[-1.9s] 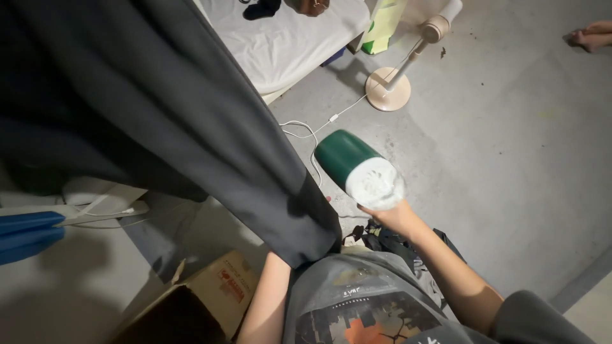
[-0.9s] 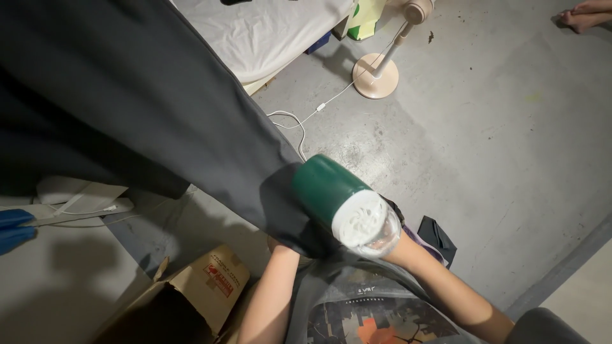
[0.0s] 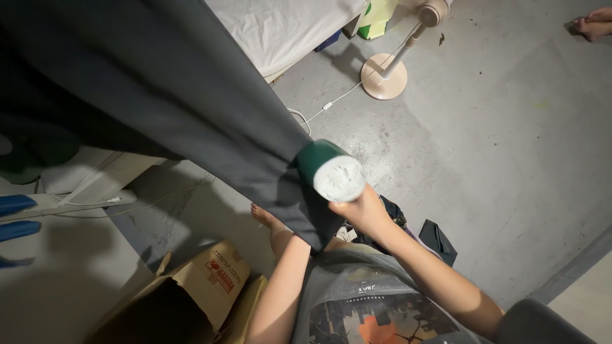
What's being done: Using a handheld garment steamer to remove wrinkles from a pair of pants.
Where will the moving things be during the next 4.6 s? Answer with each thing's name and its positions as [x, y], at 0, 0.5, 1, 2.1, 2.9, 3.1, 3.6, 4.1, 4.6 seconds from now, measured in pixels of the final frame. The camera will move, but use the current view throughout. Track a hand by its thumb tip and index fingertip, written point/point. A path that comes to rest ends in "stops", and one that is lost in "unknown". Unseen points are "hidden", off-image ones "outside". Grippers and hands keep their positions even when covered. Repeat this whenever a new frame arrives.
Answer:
green and white handheld garment steamer: [333, 174] [311, 154] [283, 136] [327, 96] [268, 80] [269, 103] [233, 65] outside outside
dark gray pants: [134, 86] [120, 87] [121, 91] [140, 90] [122, 84] [117, 81] [93, 55] [66, 34] [59, 26]
left hand: [264, 210]/[272, 195] [253, 208]/[265, 194] [245, 207]/[260, 194] [216, 168]/[249, 154] [279, 170]/[278, 157] [283, 168]/[279, 158] [288, 176]/[284, 166] [294, 184]/[287, 171] [289, 186]/[287, 174]
right hand: [333, 207]/[335, 181] [311, 183]/[311, 155] [290, 166]/[286, 139] [328, 141]/[327, 130] [271, 121]/[270, 106] [272, 134]/[268, 112] [242, 101]/[235, 71] [191, 6]/outside [196, 17]/outside

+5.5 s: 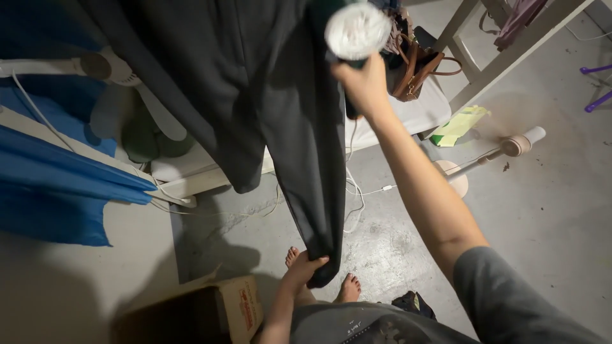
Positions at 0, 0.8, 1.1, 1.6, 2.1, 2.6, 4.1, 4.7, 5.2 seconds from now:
green and white handheld garment steamer: [351, 31] [410, 63] [409, 74] [398, 55] [386, 67] [385, 64] [199, 143] [200, 99] [185, 100]
dark gray pants: [253, 72] [258, 46] [241, 38] [256, 54] [263, 58] [301, 61] [258, 92] [282, 81] [275, 96]
left hand: [326, 257]/[324, 252] [296, 98]/[298, 85] outside outside [357, 2]/outside [261, 53]/[249, 36] [171, 207]/[169, 199] [177, 208]/[169, 197] [166, 223]/[163, 212]
right hand: [336, 67]/[341, 43] [388, 99]/[396, 72] [385, 110]/[395, 85] [376, 82]/[390, 63] [372, 94]/[383, 77] [370, 91]/[382, 70] [198, 182]/[191, 158] [193, 147]/[186, 123] [183, 151]/[177, 129]

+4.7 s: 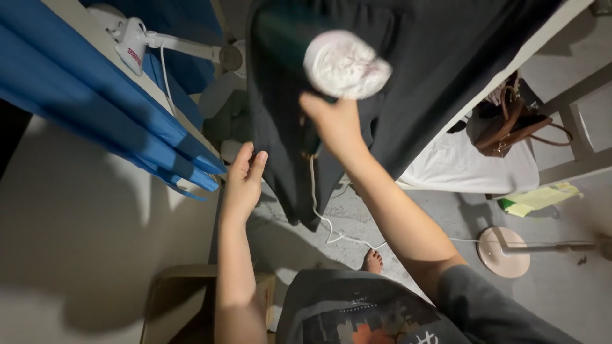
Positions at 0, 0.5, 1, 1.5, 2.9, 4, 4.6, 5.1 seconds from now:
green and white handheld garment steamer: [325, 59] [313, 56] [303, 47] [328, 134] [561, 108] outside hidden hidden
dark gray pants: [392, 67] [381, 78] [368, 79] [343, 84] [361, 34] [361, 34] [352, 93] [347, 128]
pink clip hanger: outside outside outside outside outside outside outside [311, 59]
left hand: [264, 153]/[257, 142] [253, 161]/[251, 152] [249, 158]/[249, 148] [251, 174]/[245, 171] [459, 90]/[458, 87] outside [394, 27]/[404, 22] [337, 86]/[336, 64]
right hand: [304, 99]/[305, 77] [295, 100]/[296, 80] [287, 97]/[288, 76] [328, 168]/[326, 149] [533, 143]/[548, 130] outside unknown

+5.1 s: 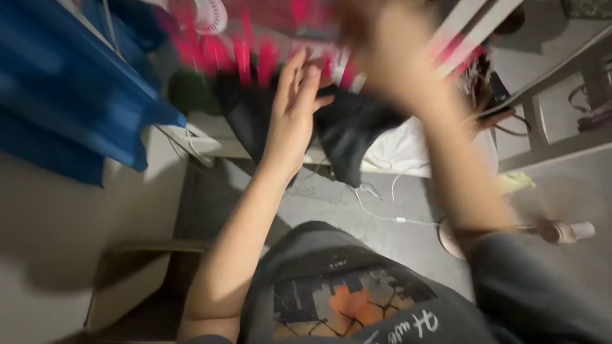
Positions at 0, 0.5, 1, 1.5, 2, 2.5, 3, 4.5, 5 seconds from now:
green and white handheld garment steamer: hidden hidden hidden outside outside outside outside [414, 110] [379, 118]
dark gray pants: [320, 119] [278, 207] [306, 159] [348, 85] [375, 30] [385, 1] [385, 1] [385, 1] [418, 33]
pink clip hanger: [287, 43] [277, 141] [303, 97] [356, 10] outside outside stops
left hand: [312, 75]/[312, 52] [285, 130]/[284, 124] outside outside outside outside [560, 28]/[557, 30] [279, 81]/[281, 70] [278, 56]/[275, 50]
right hand: [358, 38]/[345, 14] [339, 124]/[330, 104] unknown

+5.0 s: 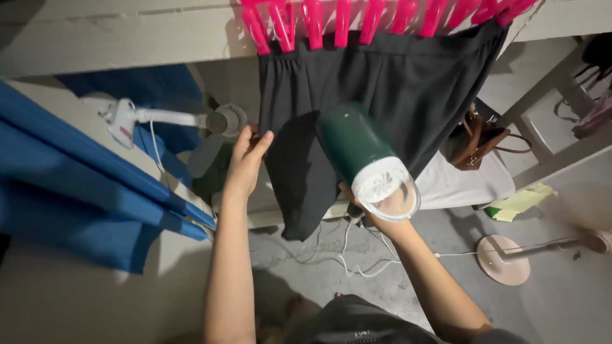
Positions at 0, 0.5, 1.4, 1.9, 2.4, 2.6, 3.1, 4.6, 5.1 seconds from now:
green and white handheld garment steamer: [367, 162] [329, 168] [326, 138] [326, 133] [326, 130] [315, 160] [360, 139] [351, 185] [309, 190]
dark gray pants: [368, 100] [371, 110] [370, 109] [375, 113] [370, 120] [359, 120] [383, 113] [369, 125] [352, 130]
left hand: [270, 132]/[268, 128] [277, 176]/[272, 165] [286, 203]/[284, 208] [288, 210]/[287, 211] [289, 214]/[289, 216] [291, 215]/[292, 211] [299, 212]/[296, 197] [279, 224]/[277, 225] [275, 232]/[273, 236]
right hand: [350, 185]/[360, 167] [315, 195]/[319, 179] [302, 171]/[307, 162] [307, 172]/[304, 159] [303, 168]/[303, 159] [306, 195]/[300, 176] [339, 177]/[340, 159] [347, 211]/[343, 196] [297, 226]/[297, 209]

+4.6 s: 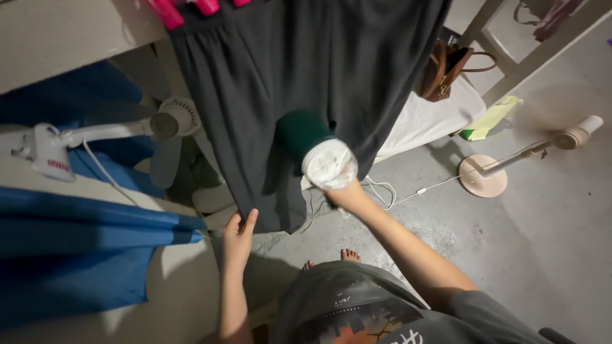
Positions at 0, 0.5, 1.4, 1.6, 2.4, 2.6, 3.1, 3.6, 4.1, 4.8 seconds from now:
green and white handheld garment steamer: [318, 151] [274, 171] [259, 196] [251, 149] [264, 173] [277, 191] [303, 178] [299, 152] [299, 117] [306, 114]
dark gray pants: [311, 86] [299, 94] [295, 104] [302, 103] [301, 102] [298, 103] [298, 102] [292, 96] [288, 85] [271, 110]
left hand: [256, 212]/[255, 213] [253, 222]/[253, 226] [247, 235]/[248, 236] [252, 235]/[251, 242] [262, 232]/[262, 233] [263, 224]/[259, 217] [281, 209]/[281, 208] [285, 214]/[285, 216] [289, 219]/[288, 218] [291, 226]/[289, 222]
right hand: [321, 178]/[313, 164] [272, 211]/[266, 194] [262, 228]/[255, 211] [255, 194]/[245, 180] [266, 204]/[258, 187] [278, 216]/[275, 199] [299, 202]/[299, 182] [298, 186]/[292, 170] [292, 159]/[290, 141] [297, 153]/[294, 136]

